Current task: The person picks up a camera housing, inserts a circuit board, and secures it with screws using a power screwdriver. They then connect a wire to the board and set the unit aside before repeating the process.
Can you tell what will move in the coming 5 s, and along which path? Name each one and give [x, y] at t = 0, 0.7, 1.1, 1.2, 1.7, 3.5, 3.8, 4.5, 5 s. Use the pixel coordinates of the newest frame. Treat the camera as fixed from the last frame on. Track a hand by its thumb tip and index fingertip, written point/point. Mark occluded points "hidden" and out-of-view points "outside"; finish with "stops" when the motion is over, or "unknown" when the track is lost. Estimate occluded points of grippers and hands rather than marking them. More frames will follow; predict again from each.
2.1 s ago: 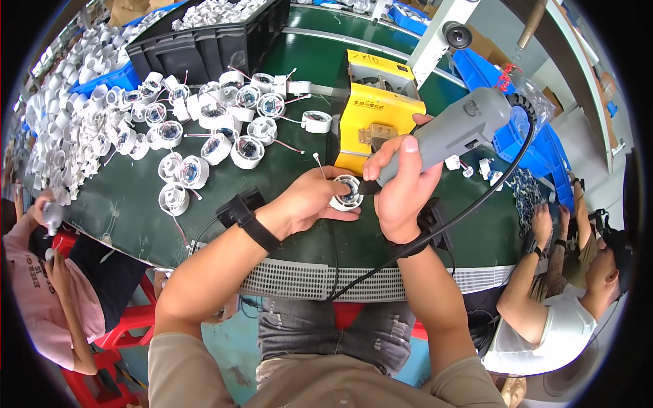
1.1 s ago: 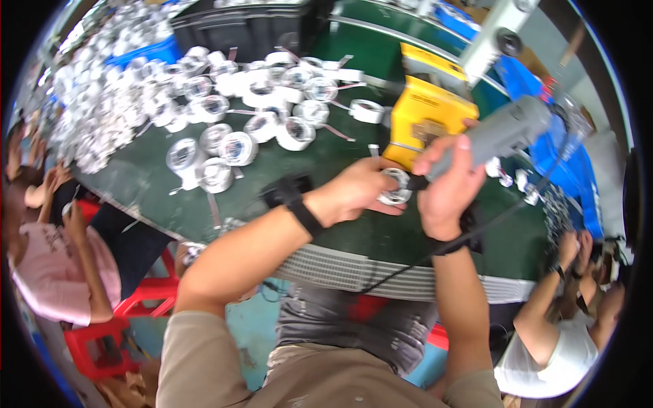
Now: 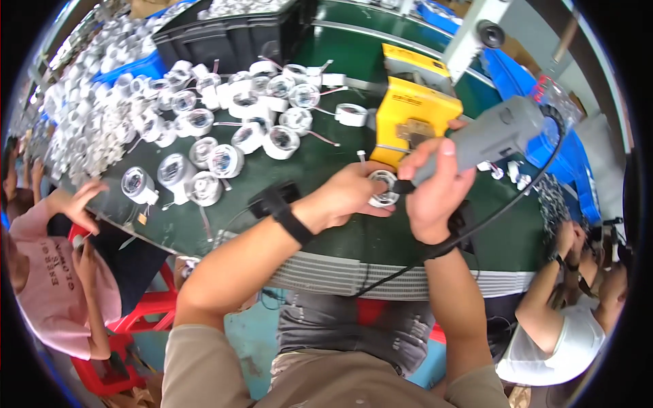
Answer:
gray power screwdriver: [482, 140] [479, 142] [483, 142] [485, 141] [492, 146] [501, 135] [491, 136] [478, 143] [478, 142]
white round camera housing: [383, 189] [392, 188] [385, 188] [383, 189] [385, 189] [384, 194] [387, 194] [392, 193] [271, 118]
left hand: [390, 185]/[396, 177] [396, 187]/[403, 177] [394, 184]/[401, 176] [390, 184]/[395, 176] [391, 187]/[401, 178] [391, 189]/[397, 183] [390, 191]/[400, 186] [400, 194]/[404, 185] [238, 140]/[208, 108]
right hand: [449, 141]/[451, 121] [450, 140]/[449, 120] [452, 142]/[452, 121] [448, 142]/[450, 120] [458, 147]/[459, 125] [467, 134]/[463, 115] [455, 138]/[453, 118] [443, 153]/[440, 127] [449, 153]/[448, 131]

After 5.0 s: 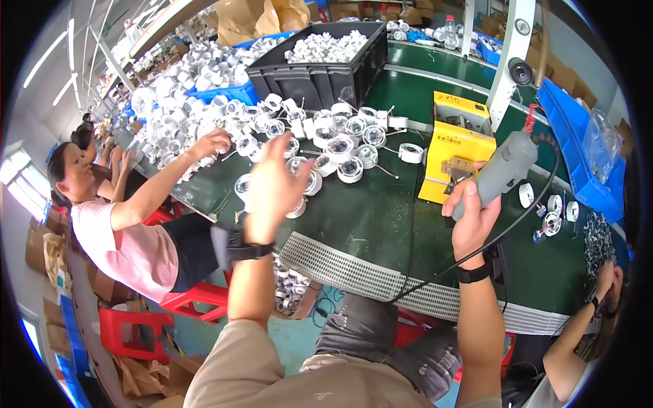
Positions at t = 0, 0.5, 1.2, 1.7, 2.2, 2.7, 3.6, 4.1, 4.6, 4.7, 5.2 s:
gray power screwdriver: [500, 171] [487, 164] [514, 171] [530, 173] [525, 176] [518, 170] [482, 152] [423, 126] stops
gray camera with mounting bracket: [273, 176] [272, 174] [409, 241] [454, 240] [457, 241] [457, 241] [457, 241] [507, 242] [548, 242] [616, 195] hidden
gray camera with mounting bracket: [246, 188] [253, 182] [385, 248] [426, 238] [415, 243] [415, 244] [416, 244] [433, 257] [539, 238] [603, 214] hidden
left hand: [314, 165]/[292, 138] [279, 183]/[263, 162] [399, 259]/[410, 217] [444, 242]/[444, 217] [417, 268]/[431, 225] [376, 271]/[399, 234] [426, 266]/[432, 219] [430, 283]/[450, 221] [437, 270]/[456, 226] [440, 270]/[456, 238] [435, 266]/[445, 252]
right hand: [473, 181]/[476, 163] [458, 178]/[461, 162] [480, 182]/[493, 165] [497, 184]/[511, 174] [491, 187]/[507, 173] [487, 186]/[501, 174] [465, 193]/[499, 171] [429, 276]/[443, 239] [545, 253]/[568, 222] [618, 195]/[625, 177] unknown

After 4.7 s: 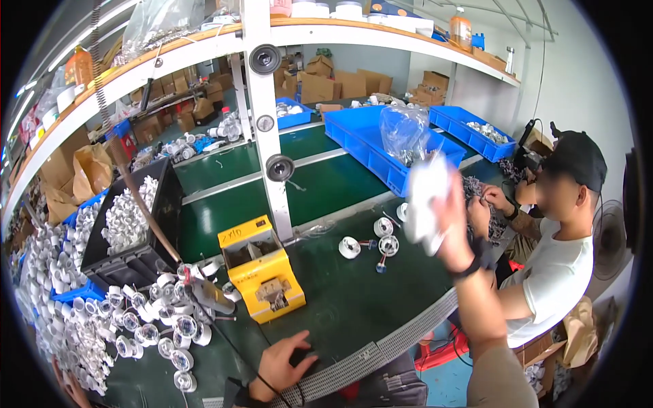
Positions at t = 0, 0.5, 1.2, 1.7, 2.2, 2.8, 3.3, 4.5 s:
gray camera with mounting bracket: [431, 189] [393, 6] hidden hidden hidden hidden hidden hidden
gray camera with mounting bracket: [423, 219] [398, 22] hidden hidden hidden hidden hidden hidden
white round camera housing: [350, 247] [350, 247] [350, 247] [339, 260] [303, 323] [283, 338] [281, 337] [286, 333]
left hand: [315, 359]/[307, 334] [310, 358]/[309, 345] [314, 358]/[312, 342] [310, 346]/[307, 332] [285, 313]/[303, 307] [276, 323]/[287, 320] [264, 318]/[290, 322] [277, 331]/[280, 304]
right hand: [431, 195]/[433, 166] [386, 1]/[406, 4] [368, 15]/[380, 6] [341, 268]/[337, 250] [301, 335]/[296, 307] [302, 315]/[298, 313] [296, 338]/[300, 333] [296, 331]/[293, 323]

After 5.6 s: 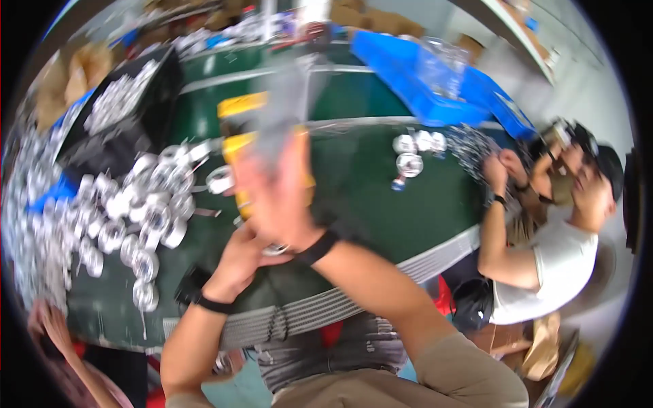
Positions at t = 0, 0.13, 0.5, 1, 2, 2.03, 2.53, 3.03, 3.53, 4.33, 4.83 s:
gray power screwdriver: [283, 110] [324, 96] [313, 104] [315, 103] [320, 121] [323, 125] [309, 153] [302, 161] [186, 166] stops
white round camera housing: [273, 245] [276, 238] [282, 235] [281, 235] [279, 233] [279, 234] [279, 234] [282, 232] [153, 210] [160, 201] [160, 201]
white round camera housing: [409, 165] [409, 165] [409, 165] [409, 165] [409, 165] [409, 165] [409, 165] [409, 165] [409, 165] [336, 195] [275, 243]
white round camera housing: [404, 145] [404, 145] [404, 145] [404, 145] [404, 145] [404, 145] [404, 145] [404, 145] [401, 141] [316, 158] [316, 158]
white round camera housing: [438, 142] [438, 142] [438, 142] [438, 142] [438, 142] [438, 142] [438, 142] [438, 142] [435, 139] [363, 156] [363, 156]
left hand: [267, 232]/[273, 219] [276, 232]/[280, 222] [278, 234]/[283, 220] [277, 234]/[282, 221] [274, 232]/[283, 222] [274, 232]/[283, 222] [275, 232]/[283, 220] [275, 228]/[283, 218] [158, 210]/[130, 187] [283, 266]/[281, 254] [265, 228]/[284, 220]
right hand: [236, 160]/[265, 116] [295, 111]/[299, 92] [291, 114]/[292, 98] [292, 114]/[290, 100] [297, 131]/[293, 117] [302, 136]/[297, 119] [297, 167]/[288, 147] [280, 193]/[272, 165] [394, 124]/[409, 115] [331, 210]/[343, 180] [298, 248]/[283, 210]

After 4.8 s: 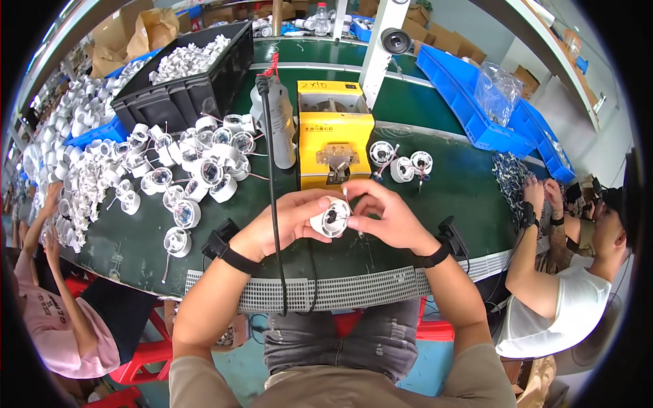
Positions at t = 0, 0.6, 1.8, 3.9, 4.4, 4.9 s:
gray power screwdriver: [274, 119] [274, 119] [274, 119] [394, 99] [400, 115] [386, 140]
left hand: [327, 199]/[341, 200] [317, 199]/[333, 193] [332, 211]/[343, 186] [328, 210]/[334, 199] stops
right hand: [350, 227]/[345, 190] [345, 228]/[350, 227] [351, 216]/[348, 206] [371, 101]/[371, 93] [377, 121]/[373, 110] [364, 149]/[358, 133]

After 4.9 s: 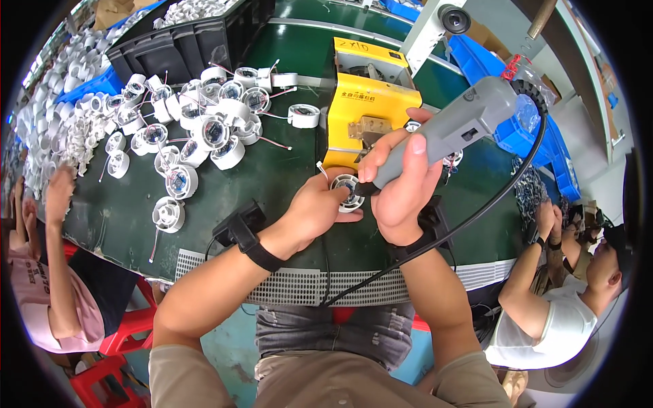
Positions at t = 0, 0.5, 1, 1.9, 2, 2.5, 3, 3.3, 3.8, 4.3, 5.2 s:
gray power screwdriver: [451, 130] [451, 131] [443, 125] [439, 129] [430, 124] [307, 86] stops
white round camera housing: [347, 193] [347, 193] [347, 193] [350, 191] [342, 193] [303, 170] [263, 146] [268, 149] stops
white round camera housing: [413, 128] [413, 128] [413, 128] [413, 128] [413, 128] [413, 128] [413, 128] [404, 127] [358, 223] [346, 189] [349, 180]
left hand: [349, 186]/[356, 177] [349, 185]/[356, 177] [348, 186]/[357, 178] [350, 184]/[357, 177] [344, 187]/[351, 179] [243, 89]/[244, 83] [255, 139]/[262, 120] [260, 156]/[269, 163] [361, 208]/[364, 216] [335, 187]/[356, 164] [335, 167]/[349, 151]
right hand: [420, 133]/[407, 111] [423, 134]/[410, 113] [413, 131]/[400, 112] [408, 139]/[393, 118] [399, 145]/[383, 118] [350, 50]/[350, 36] [406, 133]/[415, 134] [403, 130]/[411, 124] [363, 234]/[355, 195] [377, 183]/[358, 171] [365, 191]/[366, 191]

